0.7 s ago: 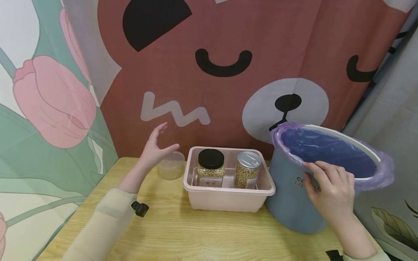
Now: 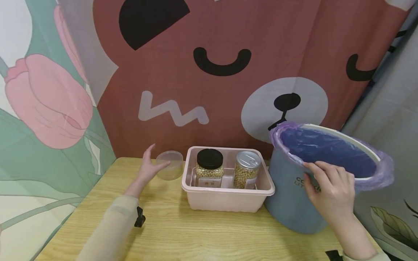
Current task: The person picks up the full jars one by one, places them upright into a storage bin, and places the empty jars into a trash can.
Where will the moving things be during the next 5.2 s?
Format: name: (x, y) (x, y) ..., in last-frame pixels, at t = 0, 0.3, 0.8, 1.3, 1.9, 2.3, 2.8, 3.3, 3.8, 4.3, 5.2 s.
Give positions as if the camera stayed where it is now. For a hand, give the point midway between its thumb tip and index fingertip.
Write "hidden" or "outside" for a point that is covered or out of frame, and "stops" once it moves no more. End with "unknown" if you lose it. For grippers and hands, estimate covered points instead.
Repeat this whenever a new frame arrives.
empty clear plastic jar: (170, 165) (170, 165) (170, 165) (170, 165) (166, 169) (163, 170) (160, 162) (163, 151) (171, 140) (197, 122) (281, 117)
left hand: (163, 153) (163, 158) (166, 160) (166, 161) (162, 164) (158, 162) (155, 154) (156, 144) (165, 130) (191, 113) (273, 108)

